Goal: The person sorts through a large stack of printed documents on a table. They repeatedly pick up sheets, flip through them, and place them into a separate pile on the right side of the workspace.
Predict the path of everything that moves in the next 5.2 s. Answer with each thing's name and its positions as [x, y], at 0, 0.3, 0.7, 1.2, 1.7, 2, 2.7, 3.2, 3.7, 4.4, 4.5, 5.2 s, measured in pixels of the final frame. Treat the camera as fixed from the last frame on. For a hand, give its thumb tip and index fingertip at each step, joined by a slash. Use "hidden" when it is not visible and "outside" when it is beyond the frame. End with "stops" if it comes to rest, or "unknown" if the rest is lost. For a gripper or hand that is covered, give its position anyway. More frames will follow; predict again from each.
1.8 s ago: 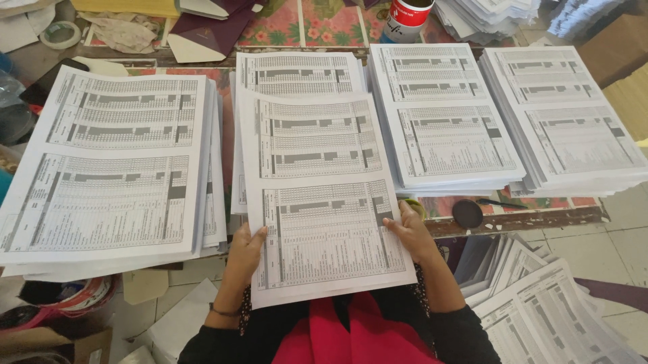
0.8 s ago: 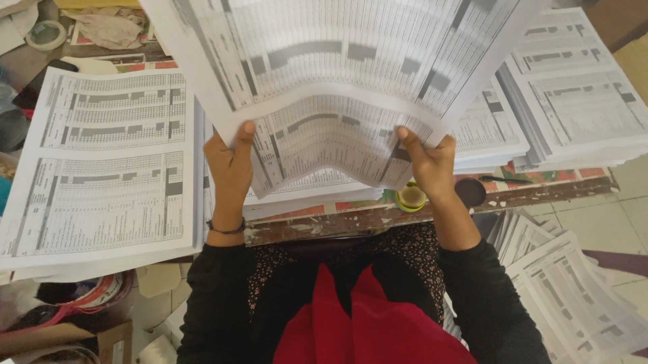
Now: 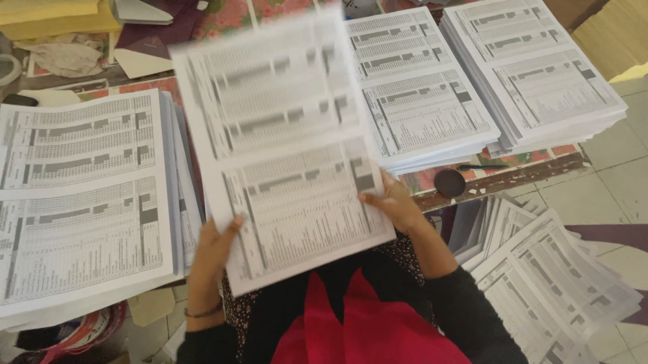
set of printed sheets: [283, 152] [296, 189] [299, 194] [302, 197] [546, 202] [644, 270] [538, 292] [542, 268] stops
set of printed sheets: [532, 61] [532, 61] [532, 61] [532, 61] [532, 61] [532, 61] [532, 61] [532, 61] [532, 61] [532, 61] [532, 61] [546, 59]
left hand: [245, 217]/[246, 206] [249, 231]/[249, 220] [264, 245]/[258, 230] [291, 261]/[269, 240] [329, 267]/[334, 261] [332, 266]/[339, 265] [332, 266]/[338, 266] [332, 266]/[338, 268] [333, 263]/[338, 265] [396, 216]/[402, 200] [390, 219]/[395, 206] [408, 212]/[412, 187]
right hand: [355, 202]/[359, 176] [360, 212]/[359, 196] [394, 237]/[375, 217] [356, 250]/[359, 232] [541, 284]/[546, 276] [562, 343]/[579, 343] [501, 357]/[519, 353] unknown

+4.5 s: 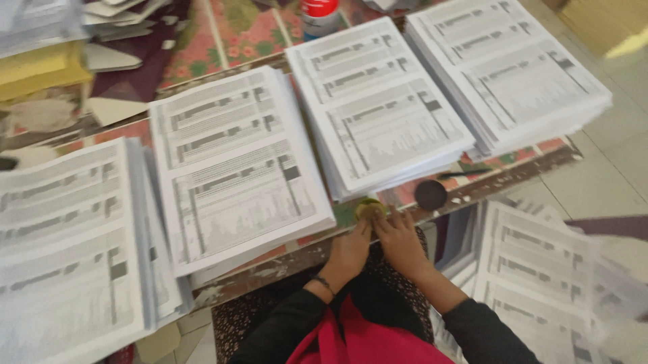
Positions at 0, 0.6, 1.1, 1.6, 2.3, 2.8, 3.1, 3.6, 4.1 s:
set of printed sheets: [511, 61] [502, 59] [451, 100] [366, 116] [268, 167] [257, 173] [245, 179] [242, 181] [281, 137]
left hand: [362, 240]/[367, 226] [375, 235]/[377, 208] [356, 199]/[357, 190] [282, 245]/[260, 209] [164, 282]/[105, 268] [153, 317]/[128, 295] [172, 286]/[181, 285] [221, 283]/[219, 277] [86, 357]/[91, 344]
right hand: [382, 238]/[373, 221] [509, 153]/[502, 130] [437, 155]/[422, 143] [398, 141]/[398, 127] [257, 228]/[251, 220] [253, 262]/[252, 258] [242, 281]/[245, 265] [249, 265]/[255, 262] [316, 166]/[322, 162]

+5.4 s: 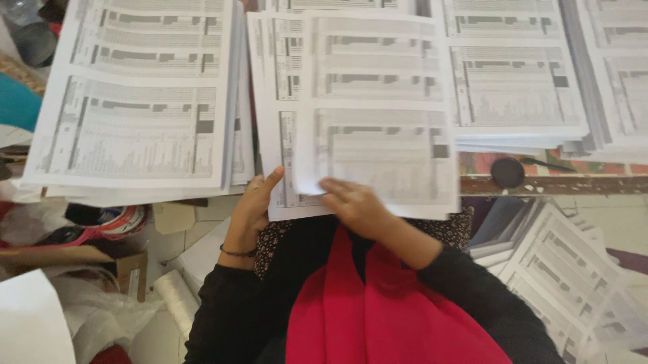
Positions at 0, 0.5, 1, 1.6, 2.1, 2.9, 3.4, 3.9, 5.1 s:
set of printed sheets: [370, 116] [359, 142] [446, 41] outside [440, 7] outside outside [589, 301] [591, 271]
set of printed sheets: [618, 56] [618, 56] [618, 56] [618, 56] [618, 56] hidden hidden hidden outside
left hand: [282, 165]/[285, 178] [292, 212]/[291, 207] [288, 136]/[281, 113] [312, 55]/[289, 42] [306, 80]/[260, 90] [545, 216]/[556, 203] [546, 243]/[556, 238] [436, 185]/[443, 176] [458, 184]/[472, 166]
right hand: [326, 203]/[325, 203] [409, 171]/[421, 165] [444, 143]/[452, 116] [439, 75]/[438, 72] [413, 123]/[420, 137] outside/[589, 310] [542, 358]/[547, 356] [502, 324]/[483, 319] [602, 162]/[608, 133]

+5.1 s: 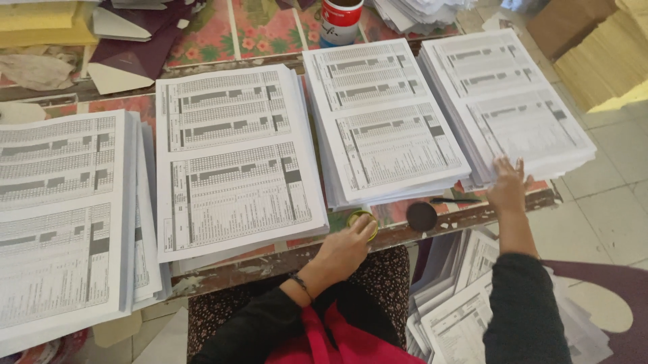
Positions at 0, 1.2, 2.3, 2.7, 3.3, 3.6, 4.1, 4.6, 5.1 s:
set of printed sheets: [506, 99] [307, 115] [281, 115] [226, 139] [132, 275] [129, 290] [167, 276] [125, 246] [144, 207]
left hand: [365, 244]/[374, 224] [219, 265]/[222, 251] [28, 287]/[30, 277] [290, 261]/[285, 245] [151, 273]/[175, 263] [182, 290]/[180, 269] [169, 284]/[162, 259] [114, 193]/[108, 162] [160, 175]/[159, 166]
right hand: [496, 189]/[493, 163] [364, 155]/[347, 155] [358, 111]/[368, 107] [301, 128]/[302, 126] [211, 341]/[219, 326] [215, 345]/[217, 320] [305, 260]/[306, 248] [315, 176]/[314, 163] [305, 163]/[306, 151]

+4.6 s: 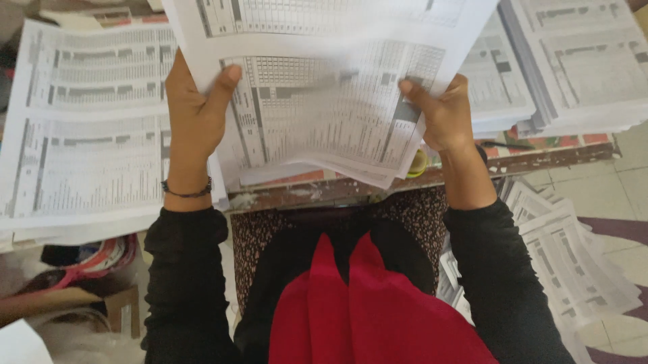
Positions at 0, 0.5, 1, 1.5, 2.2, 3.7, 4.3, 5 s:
set of printed sheets: [324, 56] [327, 35] [329, 49] [407, 90] [624, 293] [550, 245] stops
set of printed sheets: [582, 40] [582, 40] [582, 40] [582, 40] [582, 40] [582, 40] [599, 47] [508, 53]
left hand: [233, 66]/[225, 36] [256, 68]/[251, 61] [244, 105]/[239, 93] [292, 147]/[278, 136] [406, 170]/[414, 170] [392, 188]/[404, 171] [421, 165]/[422, 146] [423, 129]/[425, 122]
right hand: [402, 84]/[402, 70] [394, 69]/[395, 59] [375, 108]/[379, 107] [442, 195]/[439, 175] [553, 341]/[554, 341] [420, 177]/[414, 167] [568, 138]/[562, 115] [435, 131]/[438, 113]

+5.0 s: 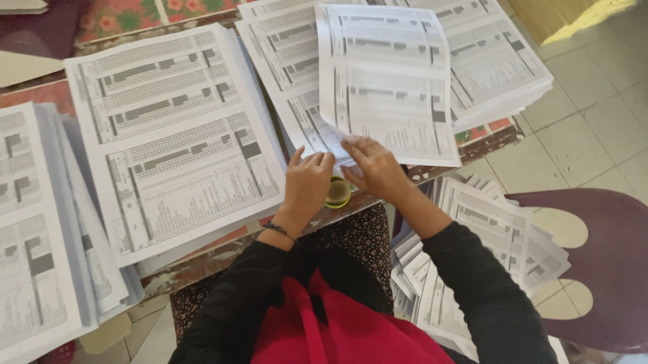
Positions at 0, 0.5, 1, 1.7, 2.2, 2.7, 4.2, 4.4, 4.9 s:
set of printed sheets: [387, 81] [322, 53] [206, 157] [244, 83] [210, 160] [228, 188] [198, 147] [182, 129] [178, 119]
left hand: [332, 164]/[332, 157] [192, 261]/[176, 227] [135, 279]/[63, 256] [173, 240]/[178, 231] [157, 303]/[159, 307] [153, 292]/[171, 287] [131, 259]/[126, 226] [79, 204]/[85, 187] [97, 178]/[69, 162]
right hand: [345, 163]/[342, 146] [314, 114]/[297, 114] [215, 210]/[218, 210] [236, 27]/[241, 25] [237, 250]/[237, 251] [241, 271]/[241, 271] [297, 191]/[296, 155] [263, 156]/[281, 132] [262, 134]/[259, 128]

